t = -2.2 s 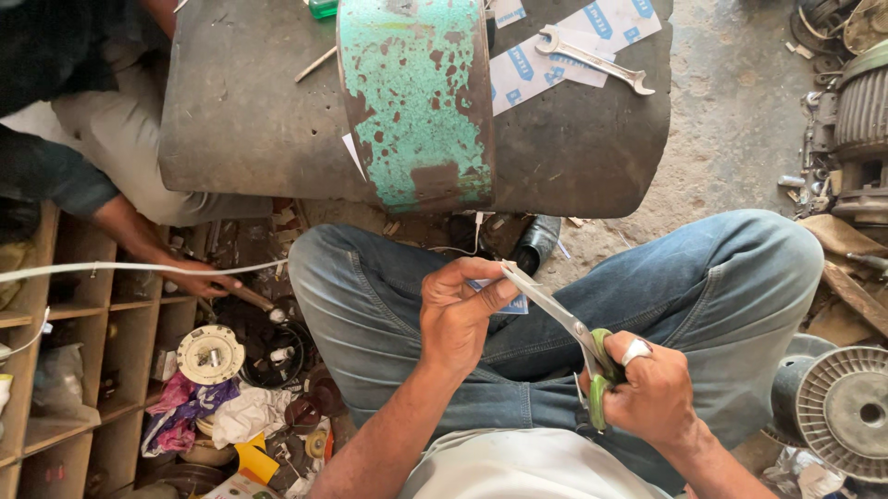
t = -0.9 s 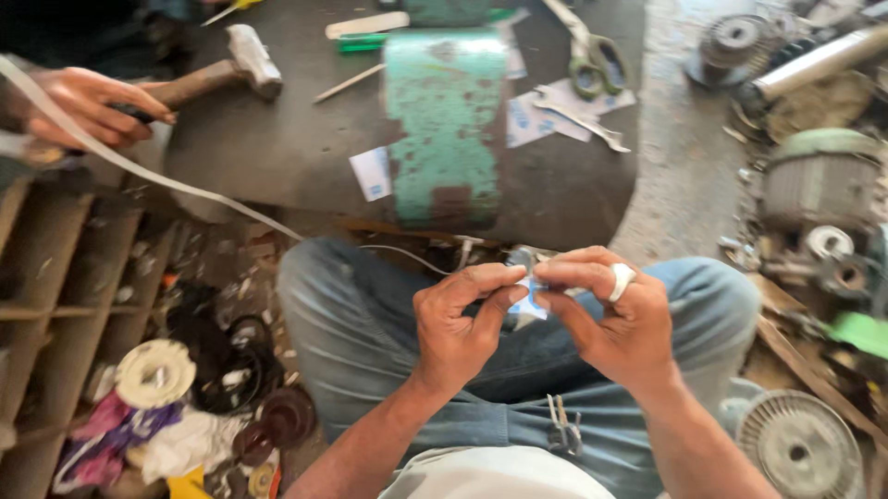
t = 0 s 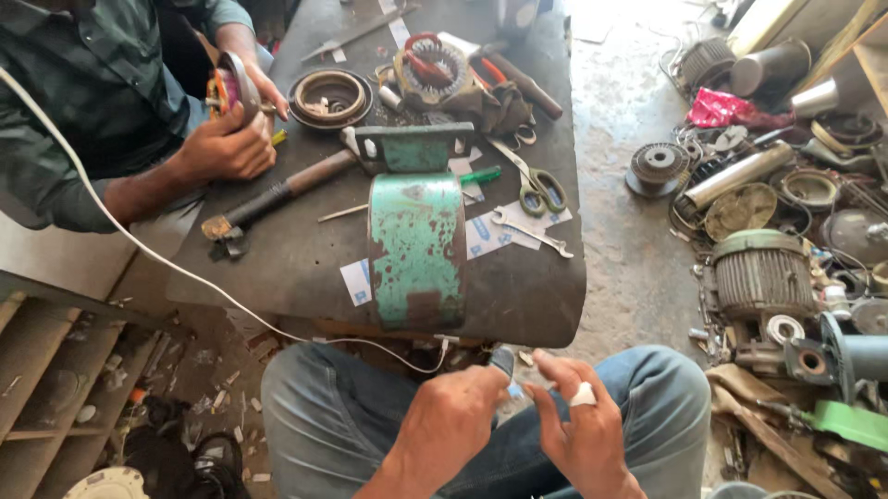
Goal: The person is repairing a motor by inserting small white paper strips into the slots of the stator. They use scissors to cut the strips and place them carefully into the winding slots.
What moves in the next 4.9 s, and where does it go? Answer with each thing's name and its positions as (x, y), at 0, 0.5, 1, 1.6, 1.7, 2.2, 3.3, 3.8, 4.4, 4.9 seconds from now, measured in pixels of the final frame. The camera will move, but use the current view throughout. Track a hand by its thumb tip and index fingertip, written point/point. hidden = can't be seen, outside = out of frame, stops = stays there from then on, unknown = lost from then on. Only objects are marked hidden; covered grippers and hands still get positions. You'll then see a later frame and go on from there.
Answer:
green motor stator housing: (418, 243) (418, 243) (418, 243) (418, 243) (418, 243) (416, 232) (385, 220) stops
small white and blue paper strip: (512, 390) (520, 427) (526, 414) (489, 388) (483, 371) (479, 242) hidden hidden hidden hidden
left hand: (501, 395)/(502, 389) (517, 419)/(519, 407) (504, 413)/(500, 409) (466, 380)/(467, 377) (472, 365)/(472, 361) (465, 293)/(400, 236) (419, 289)/(364, 222) stops
right hand: (530, 385)/(534, 366) (530, 426)/(528, 411) (551, 406)/(553, 396) (501, 412)/(491, 366) (504, 376)/(488, 346) (479, 245)/(479, 231) (441, 267)/(427, 245) (435, 266)/(433, 252) (435, 262)/(435, 252) (435, 256)/(433, 248)

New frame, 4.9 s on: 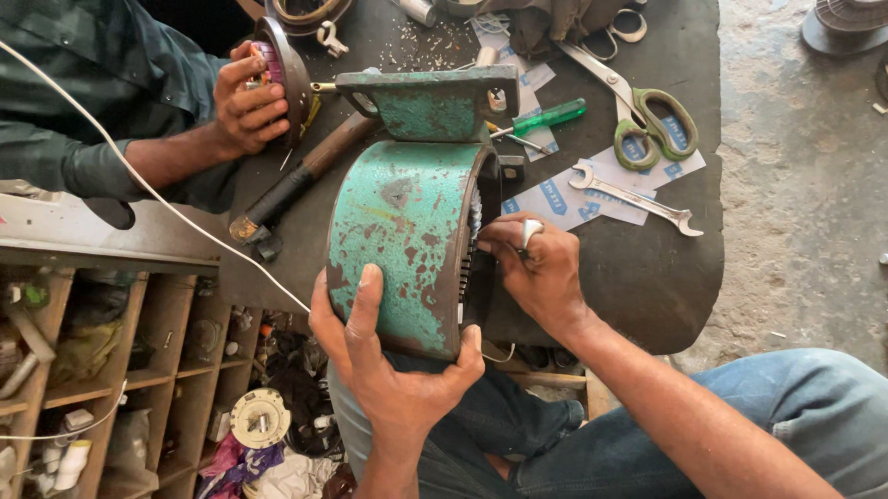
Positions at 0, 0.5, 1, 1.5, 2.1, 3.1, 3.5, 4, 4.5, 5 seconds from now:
green motor stator housing: (409, 240) (403, 245) (408, 240) (419, 237) (559, 211) (547, 210) (551, 207) (540, 213) (582, 207) (539, 208)
left hand: (470, 332)/(370, 272) (371, 261)/(386, 258) (377, 271)/(388, 265) (387, 273)/(397, 264) (412, 281)/(416, 225) (425, 281)/(412, 223) (427, 282)/(423, 238) (416, 285)/(416, 239) (415, 284)/(415, 240) (418, 281)/(412, 228)
right hand: (489, 241)/(486, 233) (494, 245)/(494, 232) (496, 243)/(495, 232) (494, 238)/(489, 231) (579, 238)/(582, 229) (581, 212)/(584, 206) (579, 212)/(583, 201) (578, 212)/(576, 203) (635, 196)/(629, 190) (586, 215)/(579, 205)

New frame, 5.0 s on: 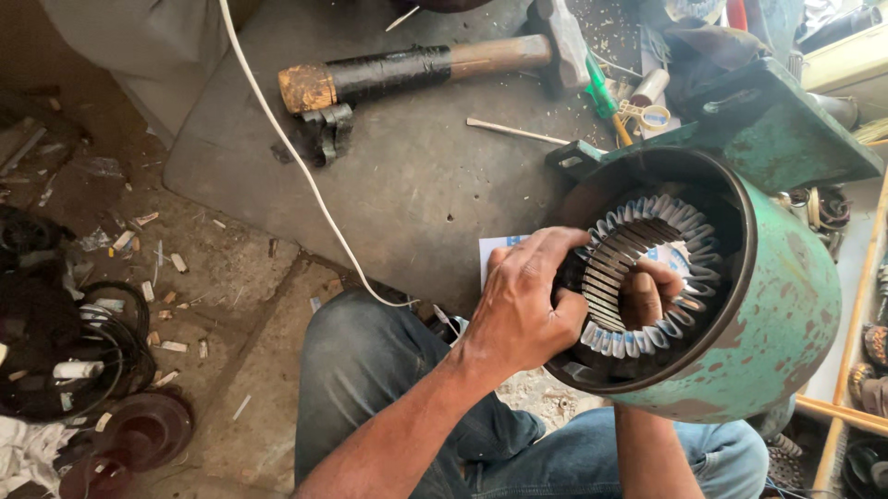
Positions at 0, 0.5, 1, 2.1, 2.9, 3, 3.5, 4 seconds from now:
green motor stator housing: (701, 277) (705, 278) (587, 251) (418, 194) (466, 185) (474, 192) (524, 189) (599, 239)
left hand: (566, 291)/(581, 233) (566, 290)/(583, 238) (552, 272)/(548, 223) (340, 218)/(334, 212) (420, 205)/(415, 181) (433, 210)/(429, 184) (465, 210)/(469, 204) (547, 303)/(578, 276)
right hand: (646, 279)/(641, 268) (635, 282)/(637, 269) (592, 272)/(591, 262) (604, 276)/(614, 247) (610, 300)/(618, 289) (605, 304)/(614, 291) (569, 275)/(582, 258) (573, 276)/(587, 255)

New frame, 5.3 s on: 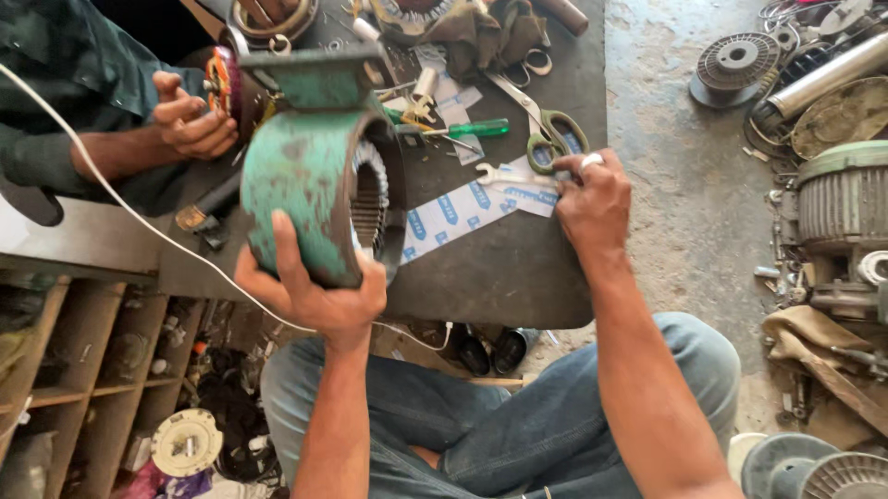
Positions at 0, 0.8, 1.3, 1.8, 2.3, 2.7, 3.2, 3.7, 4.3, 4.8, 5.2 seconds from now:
green motor stator housing: (319, 194) (329, 178) stops
steel open-end wrench: (534, 179) (531, 161) stops
small white and blue paper strip: (534, 200) (528, 212) (450, 261) (444, 278) (454, 297) (464, 293) (449, 285) (453, 286) (458, 283) (449, 279) (453, 264)
left hand: (356, 252)/(282, 212) (425, 336)/(380, 313) (458, 267)/(463, 247) (445, 269)/(452, 255) (466, 296)/(454, 282) (466, 292)/(458, 277) (451, 289)/(443, 275) (463, 290)/(455, 278) (465, 284)/(457, 274) (457, 282)/(450, 271) (458, 271)/(448, 262)
right hand: (563, 189)/(559, 165) (519, 232)/(528, 191) (482, 260)/(472, 259) (484, 274)/(476, 265) (488, 292)/(484, 283) (491, 277)/(486, 268) (482, 288)/(479, 225) (484, 286)/(499, 229) (485, 280)/(506, 222) (488, 269)/(504, 221) (487, 274)/(510, 207)

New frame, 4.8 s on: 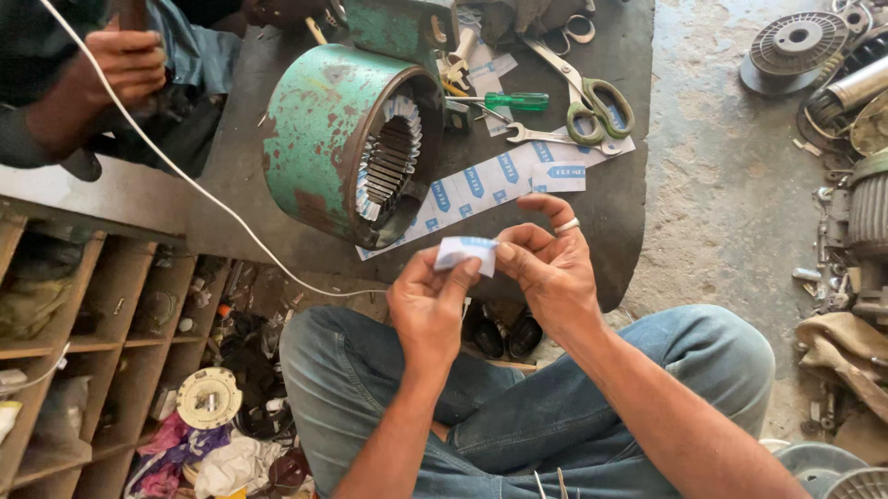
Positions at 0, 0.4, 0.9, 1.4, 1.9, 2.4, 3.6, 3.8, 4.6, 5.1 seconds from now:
small white and blue paper strip: (466, 255) (471, 240) (471, 235) (462, 244) (483, 254) (489, 241) (495, 242) (491, 244) (484, 236) (482, 229)
left hand: (474, 258)/(467, 247) (476, 247)/(466, 238) (483, 241)/(479, 239) (469, 244)/(473, 235) (484, 255)/(480, 240) (488, 247)/(483, 233) (497, 242)/(490, 237) (495, 244)/(488, 240) (486, 235)/(478, 230) (485, 235)/(477, 230)
right hand: (507, 247)/(527, 198) (506, 251)/(534, 184) (499, 247)/(524, 196) (495, 254)/(493, 244) (511, 251)/(504, 244) (524, 238)/(523, 217) (519, 243)/(543, 204) (516, 244)/(541, 205) (518, 243)/(530, 202) (508, 246)/(534, 191)

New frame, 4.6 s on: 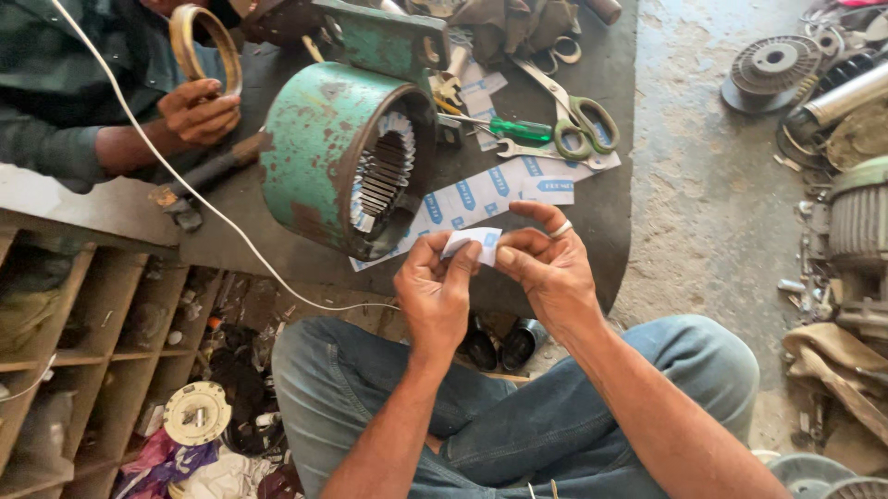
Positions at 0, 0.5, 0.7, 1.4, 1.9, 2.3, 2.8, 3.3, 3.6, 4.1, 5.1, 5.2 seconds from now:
steel open-end wrench: (549, 154) (549, 154) (549, 154) (549, 154) (549, 154) (545, 159) (545, 234) (538, 229) (539, 237) (562, 228) (570, 230) (569, 229)
small white and blue paper strip: (472, 245) (469, 239) (471, 243) (470, 240) (469, 254) (471, 255) (469, 253) (468, 253) (465, 251) (474, 238) (490, 244) (491, 247)
left hand: (474, 245)/(465, 240) (473, 244)/(465, 240) (473, 242)/(464, 238) (468, 242)/(460, 242) (467, 264)/(468, 257) (480, 276)/(485, 257) (485, 285)/(485, 253) (483, 283)/(482, 256) (477, 277)/(476, 257) (487, 263)/(476, 245) (502, 265)/(504, 247) (500, 265)/(506, 247)
right hand: (505, 252)/(516, 211) (495, 255)/(520, 201) (495, 253)/(521, 194) (496, 251)/(523, 194) (534, 203)/(523, 175) (541, 168)/(517, 150) (504, 242)/(498, 230) (495, 239)/(481, 221) (499, 251)/(488, 242) (524, 213)/(513, 195) (527, 234)/(522, 214) (524, 237)/(518, 216)

